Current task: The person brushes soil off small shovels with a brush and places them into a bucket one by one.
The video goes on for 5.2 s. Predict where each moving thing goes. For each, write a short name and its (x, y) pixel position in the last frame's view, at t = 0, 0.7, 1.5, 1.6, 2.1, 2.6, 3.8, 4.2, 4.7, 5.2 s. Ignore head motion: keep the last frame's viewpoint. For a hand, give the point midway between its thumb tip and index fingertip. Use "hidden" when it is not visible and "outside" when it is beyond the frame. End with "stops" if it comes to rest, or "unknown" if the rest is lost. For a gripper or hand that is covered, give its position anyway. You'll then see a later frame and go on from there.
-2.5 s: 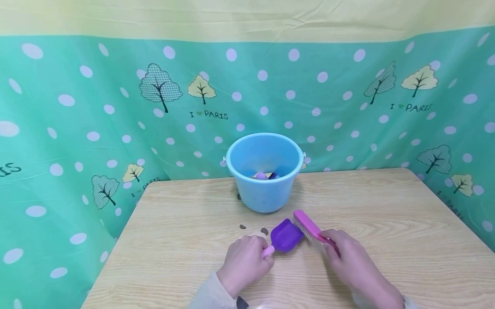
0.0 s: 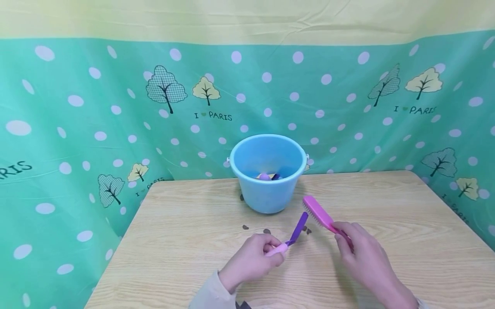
pink scrub brush: (323, 217) (314, 220) (300, 233) (301, 234) (312, 226) (307, 224) (313, 226) (319, 226) (328, 218) (332, 218)
left hand: (282, 256) (279, 259) (277, 255) (278, 256) (278, 255) (277, 255) (279, 254) (278, 253) (276, 251) (274, 247)
right hand: (335, 233) (326, 238) (312, 251) (315, 250) (323, 242) (320, 242) (322, 242) (331, 239) (339, 232) (342, 230)

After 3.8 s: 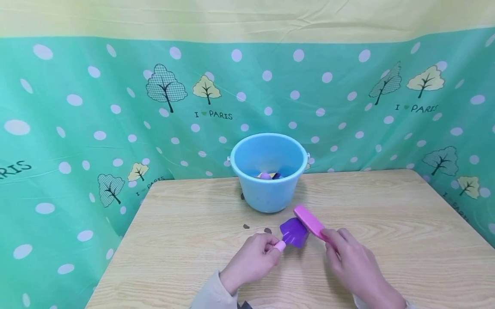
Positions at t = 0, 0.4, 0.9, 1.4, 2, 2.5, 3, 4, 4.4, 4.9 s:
purple toy shovel with pink handle: (291, 236) (291, 234) (290, 233) (288, 230) (290, 226) (290, 220) (285, 210) (274, 178) (268, 162) (264, 161)
pink scrub brush: (314, 225) (321, 225) (330, 217) (333, 217) (338, 217) (340, 217) (344, 218) (347, 223) stops
left hand: (280, 253) (279, 252) (277, 251) (275, 247) (276, 243) (275, 240) (268, 230) (260, 200) (257, 175) (254, 170)
right hand: (324, 241) (333, 238) (340, 231) (344, 229) (350, 229) (352, 228) (352, 230) (352, 253) stops

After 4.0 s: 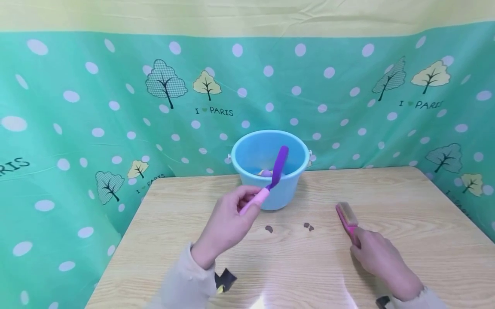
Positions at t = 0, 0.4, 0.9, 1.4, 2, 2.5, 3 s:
purple toy shovel with pink handle: (275, 176) (269, 159) (265, 158) (272, 165) (273, 171) stops
left hand: (262, 198) (258, 172) (255, 168) (265, 168) stops

